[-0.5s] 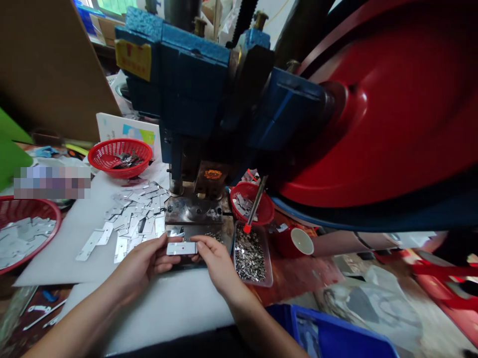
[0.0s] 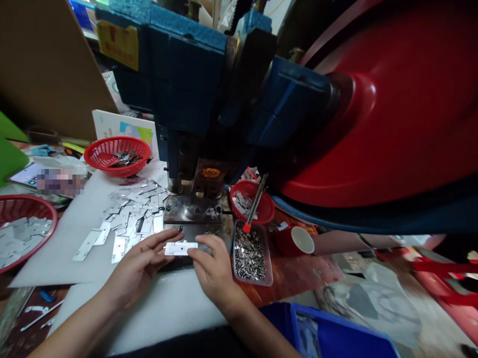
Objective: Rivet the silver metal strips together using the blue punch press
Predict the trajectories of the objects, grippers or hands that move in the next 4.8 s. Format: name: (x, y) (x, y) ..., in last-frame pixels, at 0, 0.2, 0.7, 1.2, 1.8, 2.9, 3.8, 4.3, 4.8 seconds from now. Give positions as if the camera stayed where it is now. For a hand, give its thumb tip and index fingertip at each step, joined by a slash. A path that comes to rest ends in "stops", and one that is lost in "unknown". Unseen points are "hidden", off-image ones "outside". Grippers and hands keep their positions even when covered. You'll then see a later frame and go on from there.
silver metal strip: (181, 249) (188, 246) (197, 199) (199, 197) (195, 202) (195, 202) (196, 200) (197, 202) (236, 226)
small metal tab: hidden hidden (182, 242) (182, 242) (183, 244) (177, 219) (192, 201) (194, 201) (236, 226)
left hand: (169, 248)/(176, 230) (180, 246)/(183, 239) (193, 198)/(194, 193) unknown
right hand: (198, 253)/(187, 251) (196, 246)/(190, 244) (205, 202)/(204, 195) (204, 199)/(203, 194) (221, 226)/(216, 221) (203, 200)/(200, 199) (201, 208)/(198, 200) (206, 207)/(202, 202) (248, 227)/(237, 217)

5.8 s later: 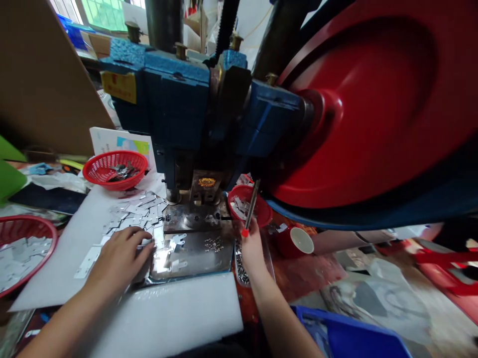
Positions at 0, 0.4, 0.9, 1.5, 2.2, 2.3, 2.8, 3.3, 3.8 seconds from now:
silver metal strip: (158, 236) (158, 236) (165, 243) (175, 244) (182, 258) (184, 257) (193, 234) (198, 207) (195, 210)
left hand: (156, 244)/(154, 238) (165, 244)/(158, 227) (164, 237)/(162, 228) (176, 237)/(174, 224) (169, 245)/(178, 239) (165, 242)/(175, 236) (188, 236)/(189, 233) (193, 206)/(197, 200) (151, 241)/(146, 239)

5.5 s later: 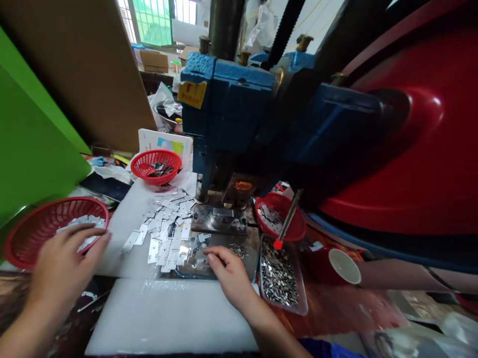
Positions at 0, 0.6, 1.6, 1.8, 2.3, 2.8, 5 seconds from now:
silver metal strip: (223, 212) (223, 212) (223, 212) (223, 212) (223, 212) (223, 212) (266, 237)
small metal tab: (203, 238) (203, 238) (205, 243) (209, 248) (210, 243) (208, 226) (265, 237)
left hand: (118, 238)/(117, 235) (170, 224)/(174, 217) (203, 248)/(203, 246) (204, 249)/(205, 250) (208, 249)/(210, 247) (206, 226)/(205, 224) (172, 215)/(172, 214)
right hand: (210, 254)/(202, 253) (214, 260)/(208, 261) (241, 249)/(234, 247) (247, 238)/(242, 231) (247, 236)/(242, 234) (230, 210)/(226, 208) (285, 237)/(267, 222)

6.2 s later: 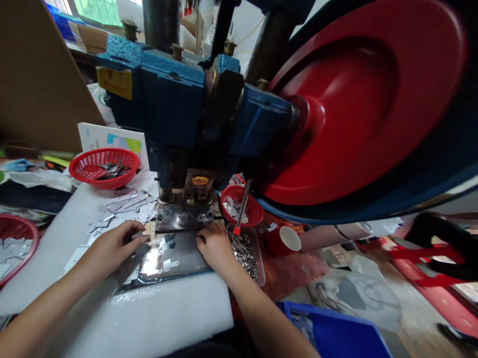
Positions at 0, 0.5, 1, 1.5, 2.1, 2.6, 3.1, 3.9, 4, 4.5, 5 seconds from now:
silver metal strip: (150, 231) (167, 236) (169, 235) (185, 224) (189, 207) stops
small metal tab: (170, 241) (170, 241) (170, 241) (170, 241) (170, 241) (170, 241) (169, 241) (171, 241) (170, 241) (174, 220) (179, 210)
left hand: (146, 236)/(143, 230) (156, 231)/(159, 226) (161, 238)/(164, 229) (180, 226)/(179, 221) (187, 205)/(192, 202) (165, 231)/(166, 230) (166, 242)/(167, 239) (168, 244)/(166, 241) (167, 245)/(166, 244) (169, 219)/(170, 214) (174, 212)/(173, 209)
right hand: (200, 238)/(197, 239) (192, 212)/(188, 209) (184, 236)/(178, 233) (192, 226)/(189, 220) (195, 207)/(192, 201) (214, 219)/(210, 219) (212, 229)/(208, 224) (203, 212)/(200, 213) (196, 209)/(192, 208) (190, 217)/(187, 212) (194, 210)/(191, 211)

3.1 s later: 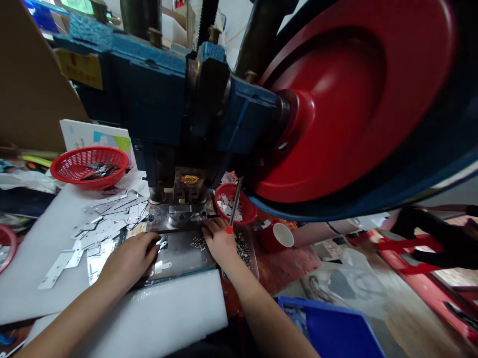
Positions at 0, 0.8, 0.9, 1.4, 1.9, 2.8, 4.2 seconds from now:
small metal tab: (161, 243) (163, 242) (162, 243) (165, 221) (170, 211) (178, 206) (179, 204)
left hand: (158, 244)/(159, 241) (160, 246)/(158, 243) (159, 247)/(158, 245) (160, 220)/(162, 215) (165, 212)/(164, 210) (175, 203)/(175, 203) (176, 205)/(177, 202)
right hand: (205, 228)/(202, 223) (196, 212)/(192, 213) (188, 208)/(185, 208) (182, 217)/(179, 212) (187, 210)/(183, 211) (190, 213)/(181, 208) (190, 215)/(180, 211)

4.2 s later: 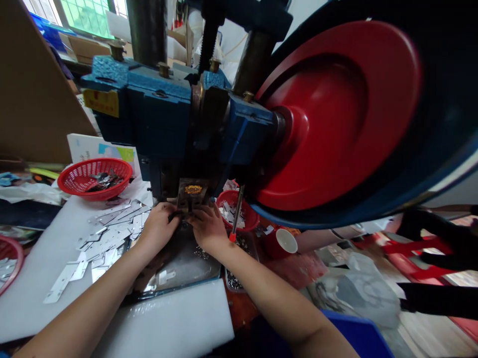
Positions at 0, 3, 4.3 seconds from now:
silver metal strip: hidden (165, 244) (185, 214)
left hand: (179, 214)/(180, 211) (159, 247)/(160, 241) (182, 215)/(186, 209)
right hand: (193, 223)/(183, 220) (191, 222)/(183, 219) (191, 216)/(189, 210)

